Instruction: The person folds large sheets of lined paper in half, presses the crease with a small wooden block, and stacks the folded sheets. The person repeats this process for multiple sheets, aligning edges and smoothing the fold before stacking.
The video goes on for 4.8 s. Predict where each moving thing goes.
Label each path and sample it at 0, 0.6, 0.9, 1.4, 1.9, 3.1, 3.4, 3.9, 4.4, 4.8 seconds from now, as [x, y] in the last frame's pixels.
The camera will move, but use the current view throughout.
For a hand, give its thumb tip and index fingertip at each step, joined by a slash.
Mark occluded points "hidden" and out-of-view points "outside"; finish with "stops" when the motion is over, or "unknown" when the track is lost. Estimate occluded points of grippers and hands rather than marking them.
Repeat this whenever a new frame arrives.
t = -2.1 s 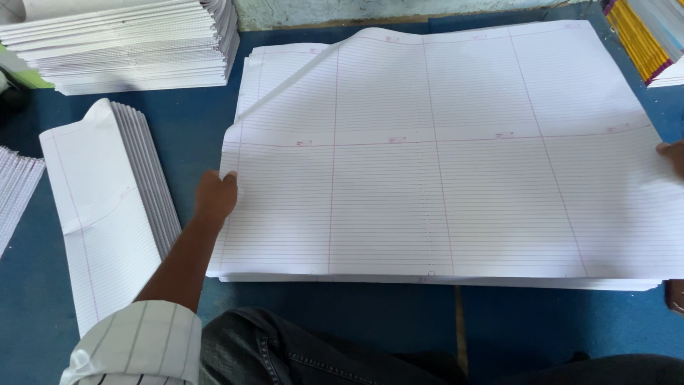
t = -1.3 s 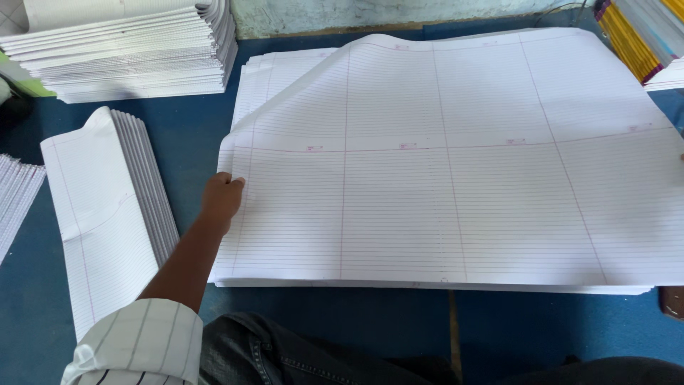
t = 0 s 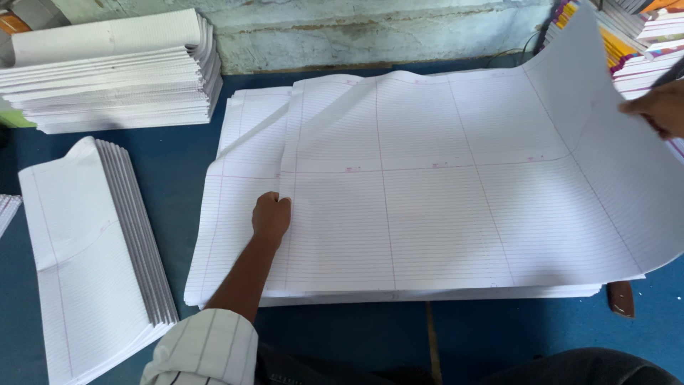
large lined paper sheet: [476, 173] [456, 178] [437, 177] [422, 177] [418, 175] [409, 175] [405, 176] [400, 175] [395, 174] [390, 176]
left hand: [287, 200]/[286, 208] [302, 201]/[293, 202] [304, 204]/[295, 205] [311, 205]/[312, 203] [344, 179]/[334, 193] [326, 185]/[313, 185] [317, 186]/[309, 191] [313, 187]/[306, 192] [301, 188]/[293, 193] [299, 190]/[292, 192]
right hand: [610, 107]/[620, 113] [499, 137]/[508, 137] [465, 150]/[472, 152] [404, 169]/[413, 177] [359, 182]/[368, 194] [397, 171]/[402, 173] [482, 148]/[483, 149] [514, 172]/[516, 180] [511, 177]/[513, 179] [507, 178]/[511, 179]

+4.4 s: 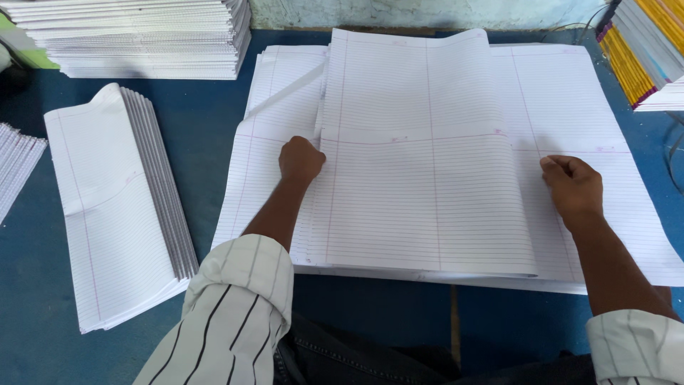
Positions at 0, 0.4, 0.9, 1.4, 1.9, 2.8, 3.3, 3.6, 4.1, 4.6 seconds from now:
left hand: [320, 157]/[312, 161] [318, 158]/[311, 160] [320, 159]/[314, 163] [318, 159]/[313, 162] [320, 162]/[306, 152] [316, 161]/[293, 149] [315, 161]/[299, 152] [310, 164]/[304, 149] [335, 169]/[332, 164] [388, 189]/[347, 152]
right hand: [545, 162]/[546, 164] [540, 163]/[544, 164] [540, 164]/[545, 165] [540, 163]/[545, 164] [533, 160]/[540, 159] [495, 163]/[500, 140] [489, 171]/[497, 142] [482, 175]/[497, 142] stops

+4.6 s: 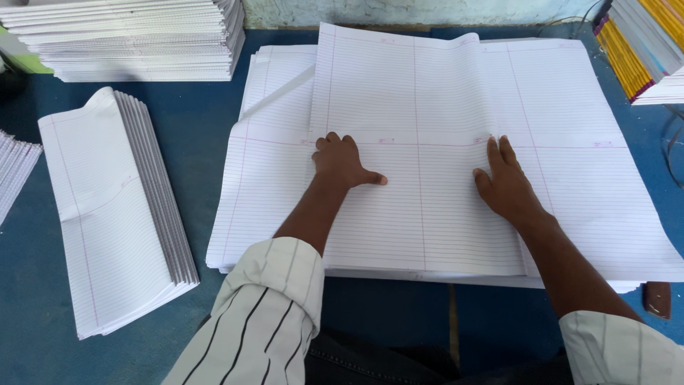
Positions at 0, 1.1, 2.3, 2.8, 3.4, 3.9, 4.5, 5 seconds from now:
flat brown wooden block: [657, 296] [657, 296] [657, 296] outside [535, 179] [517, 210] [514, 185] [504, 147]
left hand: [385, 186]/[343, 149] [420, 204]/[407, 158] [415, 204]/[403, 155] [416, 203]/[403, 155] [418, 204]/[404, 156] [417, 204]/[402, 152] [416, 207]/[408, 154] [419, 208]/[410, 153]
right hand: [478, 172]/[496, 140] [580, 173]/[588, 168] [642, 268]/[653, 283] [671, 199]/outside [526, 187]/[513, 156] [511, 216]/[494, 191] [507, 194]/[497, 172] [501, 157]/[494, 137]

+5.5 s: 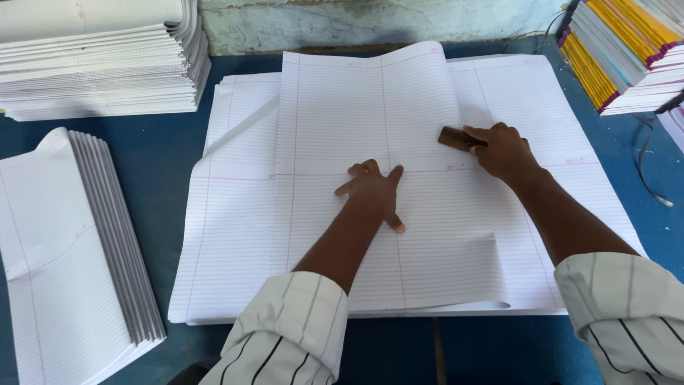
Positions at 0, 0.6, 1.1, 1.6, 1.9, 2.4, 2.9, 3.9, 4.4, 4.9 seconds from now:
flat brown wooden block: [471, 144] [464, 110] [459, 88] [456, 76] [456, 78] [459, 99] [466, 132] [474, 185] [484, 214] [498, 250]
left hand: [400, 234]/[396, 168] [399, 237]/[393, 164] [398, 238]/[394, 164] [395, 243]/[393, 166] [397, 241]/[392, 166] [402, 236]/[394, 169] [399, 233]/[392, 174] [409, 233]/[405, 191] [409, 245]/[404, 186] [408, 245]/[403, 187]
right hand: [473, 151]/[466, 131] [463, 118]/[461, 96] [457, 94]/[461, 73] [454, 82]/[462, 62] [452, 84]/[459, 64] [457, 104]/[458, 85] [465, 140]/[464, 118] [475, 191]/[468, 169] [490, 218]/[476, 197] [505, 257]/[484, 234]

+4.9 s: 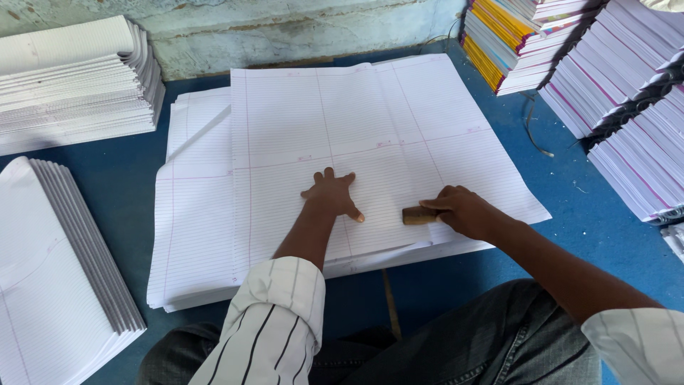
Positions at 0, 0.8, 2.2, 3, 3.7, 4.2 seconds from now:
large lined paper sheet: [321, 163] [320, 162] [320, 162] [321, 159] [321, 160] [353, 159]
flat brown wooden block: [433, 214] [438, 228] hidden [487, 179] stops
left hand: [361, 224]/[352, 176] [363, 224]/[353, 177] [364, 223]/[347, 178] [318, 198]/[308, 182] [248, 198]/[236, 205] [279, 191]/[262, 186]
right hand: [439, 219]/[422, 203] [448, 226]/[430, 221] [446, 172]/[454, 156] [403, 181]/[416, 166] [403, 178]/[416, 169] [413, 160]/[421, 160]

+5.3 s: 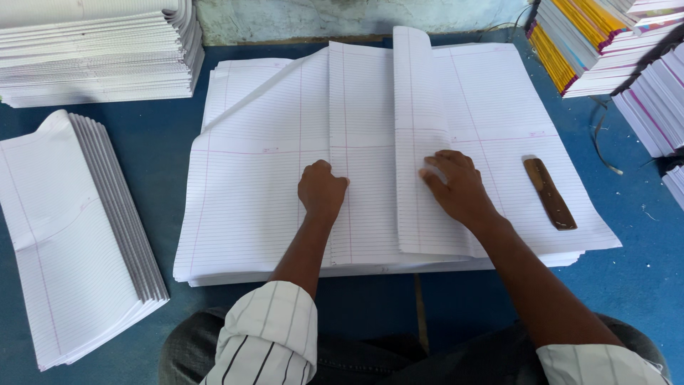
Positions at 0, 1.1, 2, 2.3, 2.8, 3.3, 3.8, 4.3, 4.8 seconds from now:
large lined paper sheet: [395, 153] [386, 151] [379, 148] stops
left hand: [346, 182]/[330, 176] [352, 175]/[331, 173] [344, 180]/[332, 172] [340, 180]/[332, 170] [333, 181]/[333, 172] [333, 177]/[332, 173] [337, 169]/[332, 174] [327, 171]/[326, 174] [338, 172]/[338, 172]
right hand: [421, 174]/[429, 160] [408, 181]/[412, 154] [409, 173]/[417, 148] [405, 175]/[414, 149] [398, 178]/[409, 151] [396, 180]/[404, 154] [396, 181]/[403, 155] [395, 181]/[400, 156] [403, 169]/[406, 152]

